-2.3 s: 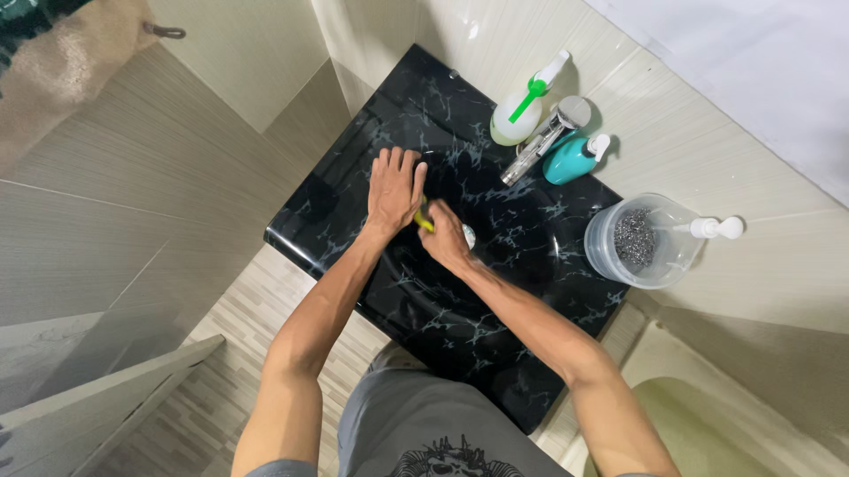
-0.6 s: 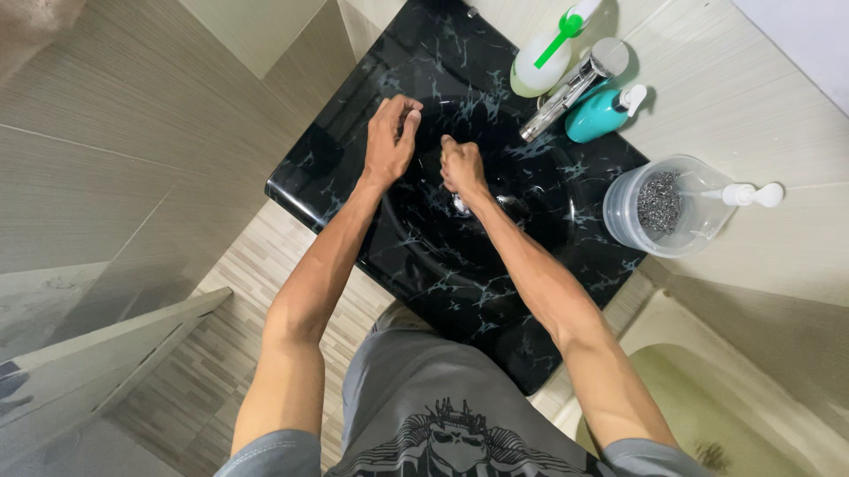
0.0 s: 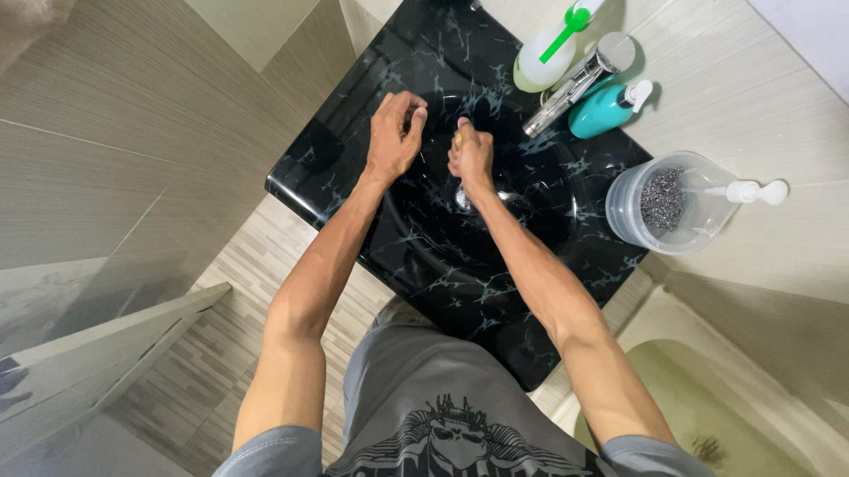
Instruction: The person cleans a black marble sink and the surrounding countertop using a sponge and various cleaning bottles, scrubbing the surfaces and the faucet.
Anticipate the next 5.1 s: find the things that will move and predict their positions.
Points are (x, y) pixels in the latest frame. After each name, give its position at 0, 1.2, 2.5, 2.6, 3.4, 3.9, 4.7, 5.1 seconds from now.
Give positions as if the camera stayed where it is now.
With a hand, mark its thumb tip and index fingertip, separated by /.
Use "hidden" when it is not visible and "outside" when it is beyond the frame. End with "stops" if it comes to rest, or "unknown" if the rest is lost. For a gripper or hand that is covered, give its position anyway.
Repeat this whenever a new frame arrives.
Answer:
yellow and blue sponge: (459, 138) (460, 110) (427, 201) (427, 212) (433, 92) (464, 67) (438, 73) (464, 48)
left hand: (421, 109)/(421, 108) (426, 111)/(424, 98) (423, 121)/(423, 110) (424, 122)/(424, 111) (419, 114)/(418, 93) (413, 104)/(414, 77) (445, 105)/(442, 62) (472, 78)/(469, 35)
right hand: (463, 117)/(466, 150) (452, 120)/(461, 111) (444, 205)/(435, 201) (442, 215)/(437, 210) (429, 105)/(433, 99) (441, 98)/(452, 69) (523, 116)/(513, 111) (574, 95)/(571, 88)

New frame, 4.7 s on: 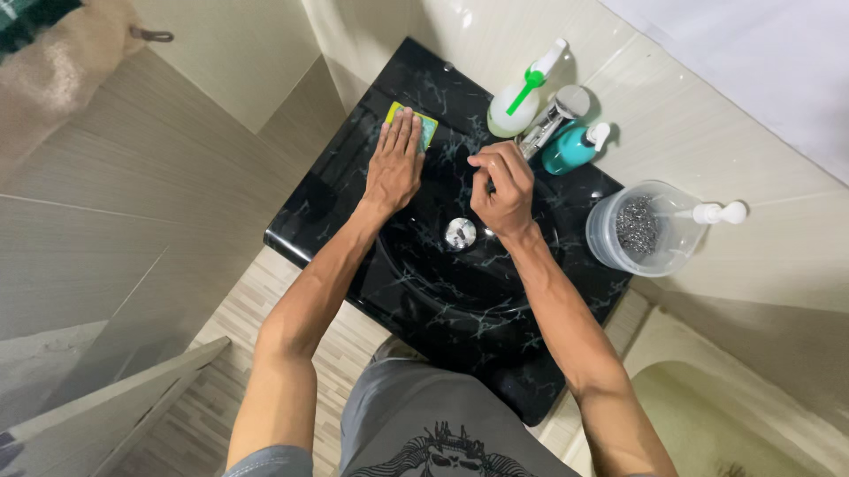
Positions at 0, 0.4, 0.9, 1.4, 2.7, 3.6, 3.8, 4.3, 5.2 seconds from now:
yellow and blue sponge: (411, 127) (433, 103) (425, 65) (421, 61) (331, 172) (287, 217) (297, 214) (367, 145) (425, 84)
left hand: (421, 155)/(414, 117) (443, 128)/(436, 92) (443, 85)/(425, 51) (440, 81)/(420, 50) (331, 192)/(328, 166) (288, 238)/(286, 214) (302, 233)/(294, 208) (379, 164)/(366, 132) (430, 105)/(428, 74)
right hand: (486, 162)/(476, 159) (530, 139)/(525, 134) (528, 138)/(521, 133) (530, 138)/(520, 135) (525, 139)/(516, 137) (522, 134)/(519, 136) (523, 130)/(522, 134) (529, 142)/(527, 140) (527, 145)/(524, 144)

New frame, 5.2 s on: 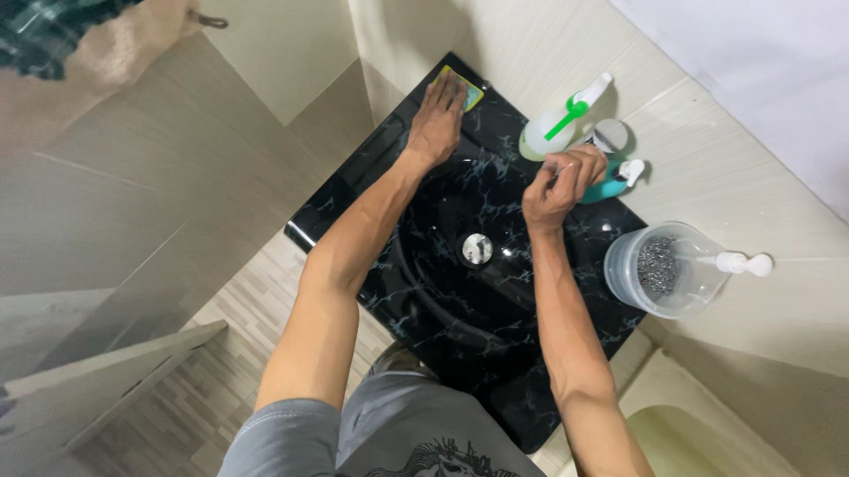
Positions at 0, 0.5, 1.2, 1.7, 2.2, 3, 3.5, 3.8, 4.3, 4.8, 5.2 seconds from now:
yellow and blue sponge: (456, 91) (414, 144) (463, 72) (444, 82) (402, 134) (474, 73) (454, 101) (417, 136) (448, 122) (491, 90) (458, 119)
left hand: (459, 113)/(461, 82) (416, 166)/(419, 135) (468, 92)/(462, 58) (446, 105)/(442, 70) (404, 155)/(397, 122) (483, 94)/(475, 62) (462, 122)/(460, 91) (424, 158)/(421, 126) (455, 145)/(453, 112) (494, 107)/(494, 75) (463, 140)/(464, 109)

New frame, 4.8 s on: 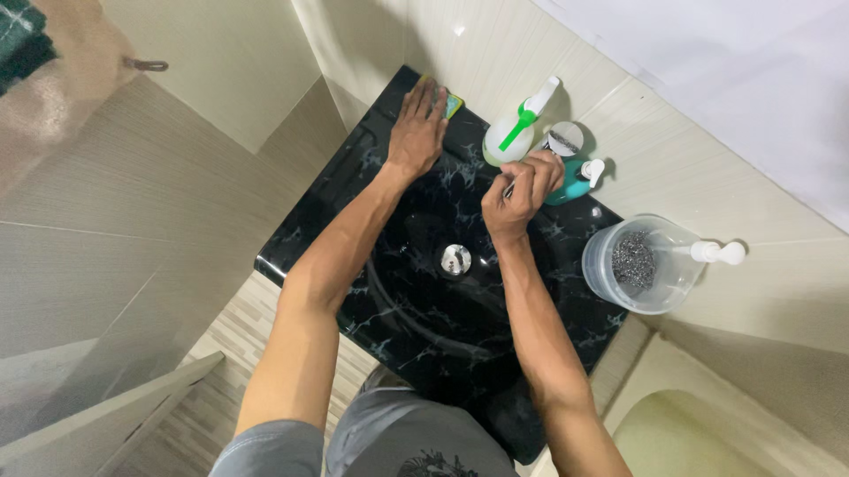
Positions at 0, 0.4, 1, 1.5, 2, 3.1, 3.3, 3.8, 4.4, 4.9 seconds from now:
yellow and blue sponge: (440, 102) (410, 135) (422, 139) (464, 117) (421, 150) (462, 126) (456, 133) (381, 172) (441, 140) (464, 123)
left hand: (446, 119)/(441, 87) (418, 155)/(414, 124) (429, 162)/(427, 129) (469, 140)/(468, 107) (426, 174)/(429, 142) (472, 149)/(472, 118) (460, 157)/(463, 126) (389, 195)/(387, 164) (449, 164)/(449, 132) (472, 148)/(475, 119)

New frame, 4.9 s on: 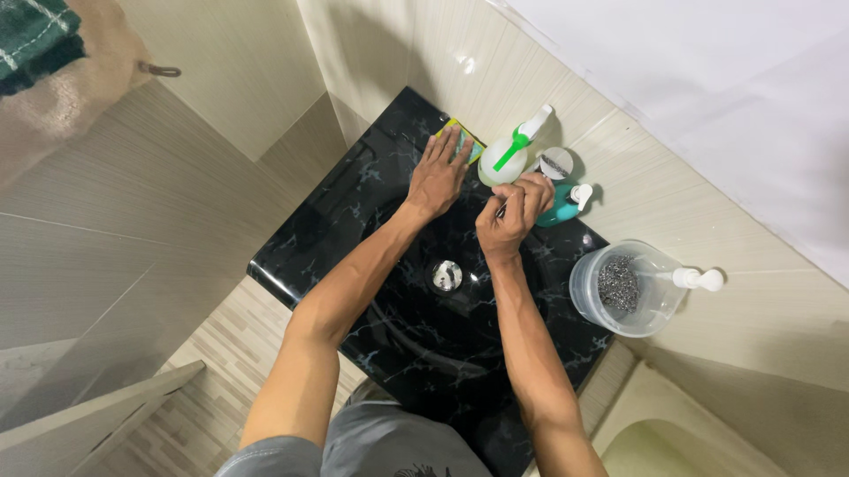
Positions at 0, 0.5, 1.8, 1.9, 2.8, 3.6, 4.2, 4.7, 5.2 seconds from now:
yellow and blue sponge: (459, 142) (409, 171) (463, 145) (460, 147) (431, 174) (423, 170) (347, 201) (352, 182) (281, 243)
left hand: (465, 166)/(469, 138) (414, 195)/(419, 166) (474, 173)/(479, 142) (466, 179)/(473, 148) (436, 201)/(444, 175) (429, 194)/(430, 182) (358, 221)/(353, 212) (360, 197)/(358, 186) (292, 262)/(287, 255)

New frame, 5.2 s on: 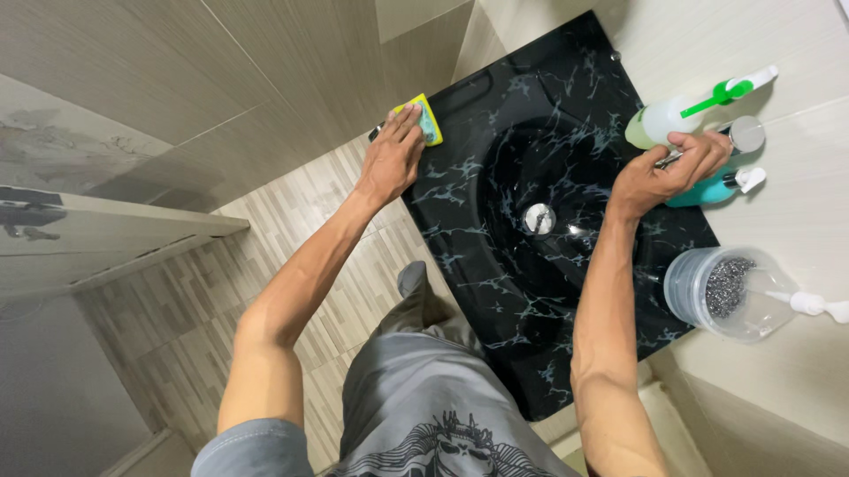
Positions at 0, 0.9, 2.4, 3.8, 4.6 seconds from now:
yellow and blue sponge: (418, 122) (463, 102) (392, 128) (446, 98) (388, 127)
left hand: (420, 145)/(419, 136) (466, 122)/(466, 108) (409, 151)/(409, 119) (459, 115)/(456, 84) (400, 149)/(399, 115)
right hand: (671, 146)/(673, 144) (668, 147)/(669, 137) (594, 157)/(599, 134) (522, 127)/(546, 92) (516, 124)/(546, 93)

